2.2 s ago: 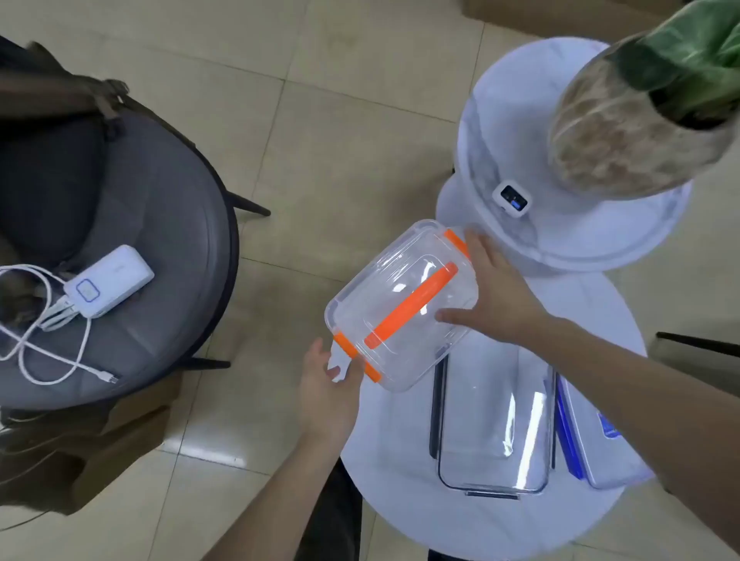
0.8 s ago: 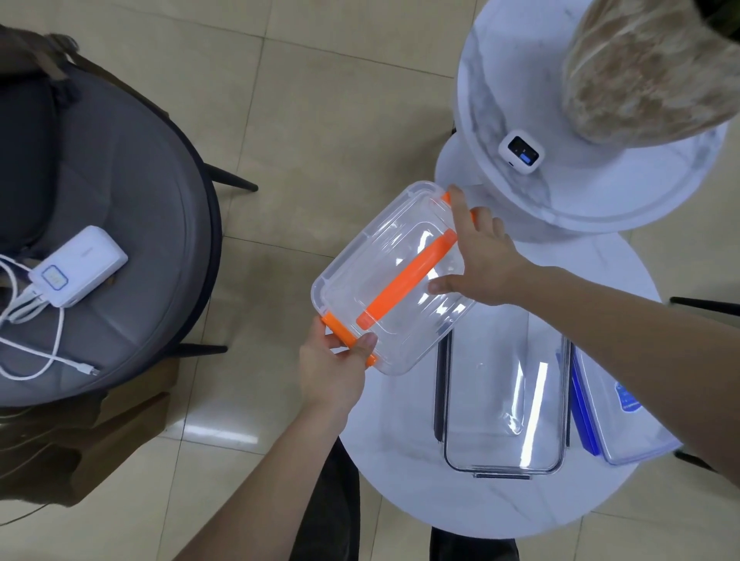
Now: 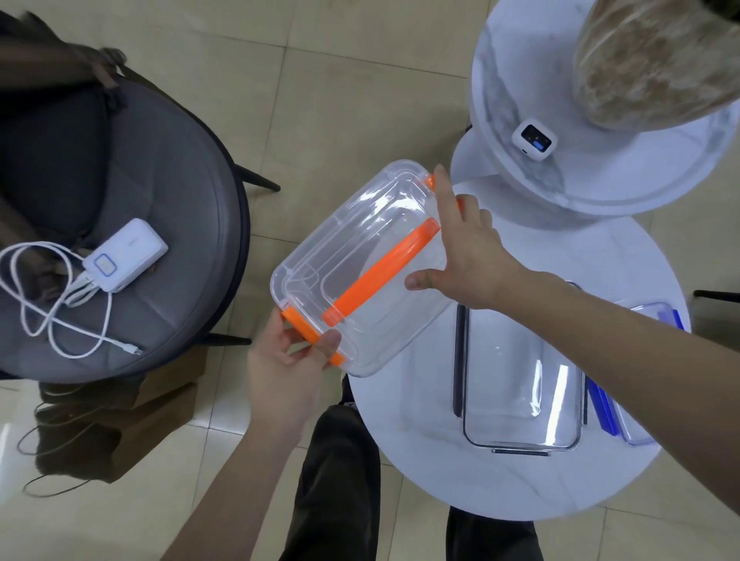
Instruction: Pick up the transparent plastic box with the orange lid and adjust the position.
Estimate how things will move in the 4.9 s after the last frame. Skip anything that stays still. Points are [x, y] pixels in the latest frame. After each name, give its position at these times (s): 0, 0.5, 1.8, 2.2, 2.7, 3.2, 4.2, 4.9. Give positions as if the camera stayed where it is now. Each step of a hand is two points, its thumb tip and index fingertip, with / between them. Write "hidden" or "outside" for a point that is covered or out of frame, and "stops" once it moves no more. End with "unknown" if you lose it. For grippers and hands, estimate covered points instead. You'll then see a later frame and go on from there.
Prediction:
clear plastic box with orange handle and clips: [372, 270] [394, 283] [589, 384] [588, 380] [586, 380] [582, 379] [595, 379] [585, 376]
left hand: [338, 337]/[319, 301] [355, 362]/[329, 314] [572, 456]/[497, 422] [559, 458]/[504, 421] [564, 459]/[504, 423] [574, 463]/[484, 412] [515, 356]/[530, 342] [501, 393]/[515, 384]
right hand: [400, 282]/[437, 169] [431, 302]/[490, 174] [690, 333]/[710, 295] [676, 324]/[692, 295] [669, 328]/[679, 303] [687, 331]/[687, 312] [657, 432]/[660, 416] [667, 388]/[678, 375]

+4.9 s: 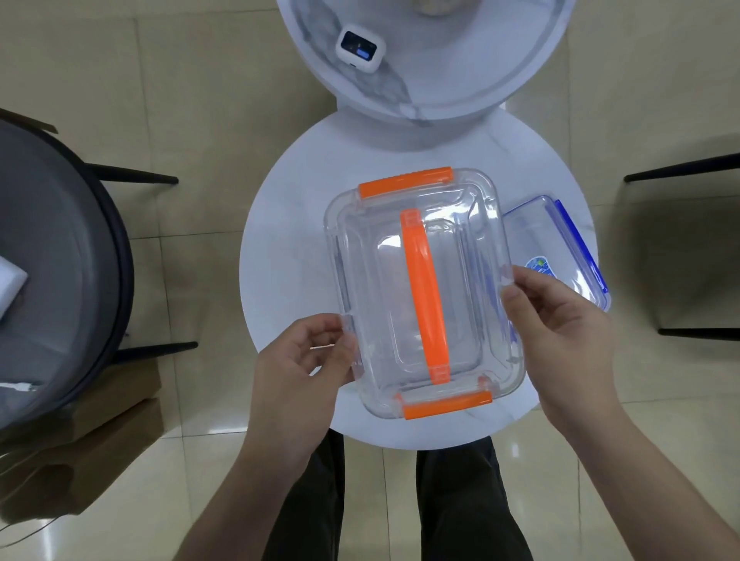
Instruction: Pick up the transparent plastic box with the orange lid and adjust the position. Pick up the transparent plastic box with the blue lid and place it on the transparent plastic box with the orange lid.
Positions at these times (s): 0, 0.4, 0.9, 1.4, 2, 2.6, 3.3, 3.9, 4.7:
clear plastic box with blue clips: [541, 266] [541, 266] [541, 266] [541, 266] [541, 266] [533, 268] [530, 269] [565, 268] [730, 238]
left hand: [348, 334]/[352, 321] [348, 335]/[352, 321] [383, 324]/[382, 324] [598, 335]/[611, 336] [601, 319]/[565, 302] [548, 320]/[508, 306] [535, 319]/[500, 301] [554, 323]/[529, 294] [673, 328]/[623, 266]
right hand: [507, 283]/[505, 266] [507, 284]/[504, 266] [576, 279]/[575, 257] [664, 289]/[668, 269] [616, 291]/[623, 265] [592, 293]/[590, 273] [589, 299]/[580, 282] [616, 310]/[614, 291] outside

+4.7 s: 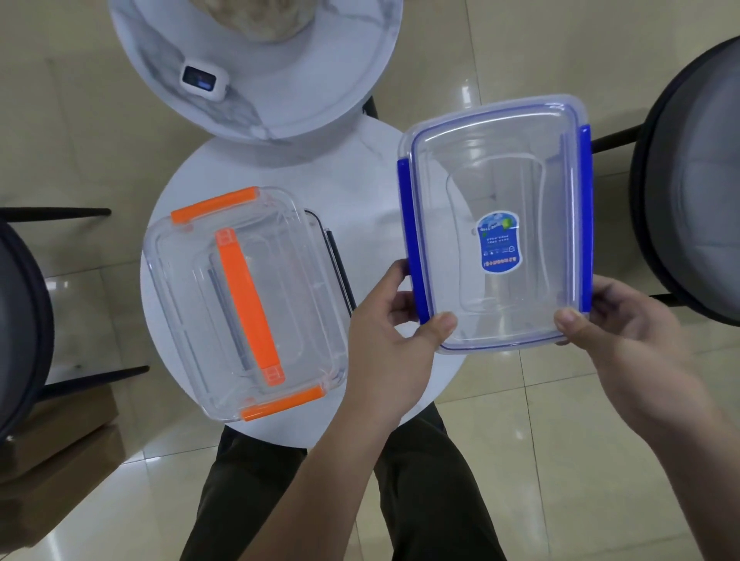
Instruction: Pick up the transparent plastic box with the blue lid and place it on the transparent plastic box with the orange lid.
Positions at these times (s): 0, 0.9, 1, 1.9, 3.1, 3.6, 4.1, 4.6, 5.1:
clear plastic box with blue clips: [496, 226] [251, 257] [225, 269] [214, 302] [209, 309] [210, 309] [212, 306] [252, 298] [262, 298]
left hand: [454, 313]/[419, 260] [192, 383]/[176, 296] [172, 388]/[152, 304] [152, 407]/[149, 334] [144, 418]/[150, 349] [147, 416]/[151, 355] [148, 416]/[146, 358] [122, 410]/[155, 375] [146, 369]/[147, 362]
right hand: [552, 312]/[553, 285] [351, 368]/[358, 315] [318, 379]/[334, 322] [304, 372]/[314, 338] [304, 384]/[317, 340] [301, 385]/[315, 337] [292, 385]/[320, 337] [373, 392]/[337, 389] [224, 449]/[226, 439]

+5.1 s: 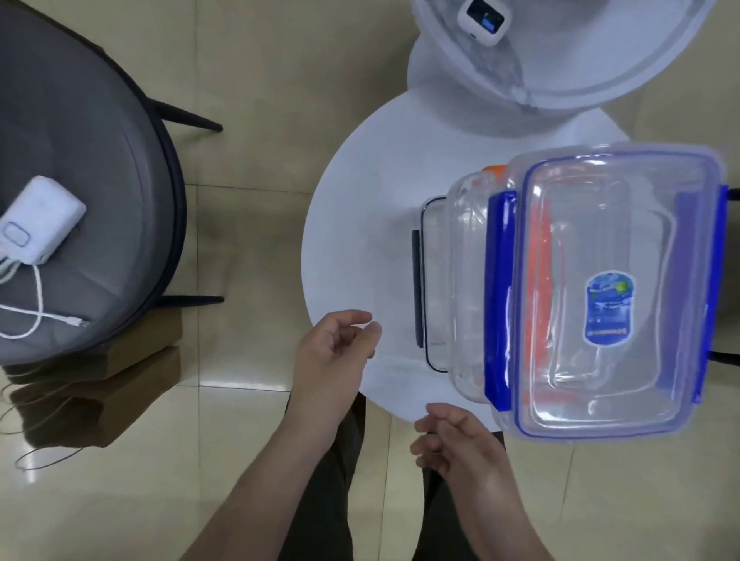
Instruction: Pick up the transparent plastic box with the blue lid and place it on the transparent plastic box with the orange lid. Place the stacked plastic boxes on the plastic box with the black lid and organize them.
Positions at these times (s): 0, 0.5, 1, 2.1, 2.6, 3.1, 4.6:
clear plastic box with orange handle and clips: [538, 289] [538, 289] [538, 289] [577, 272] [620, 268] [675, 238] outside
clear plastic box with blue clips: [609, 293] [609, 293] [609, 293] [657, 276] [708, 267] outside outside
clear plastic box with black clips: [482, 285] [482, 285] [483, 284] [510, 275] [540, 265] [580, 250] [638, 200]
left hand: [374, 325]/[374, 318] [402, 271]/[396, 266] [434, 252]/[411, 225] [462, 257]/[438, 238] [490, 256]/[462, 238] [530, 247]/[496, 235] [586, 214]/[554, 201]
right hand: [431, 424]/[423, 413] [404, 343]/[394, 343] [434, 328]/[406, 327] [472, 323]/[458, 313] [502, 314]/[489, 313] [545, 303]/[531, 302] [609, 265]/[597, 272]

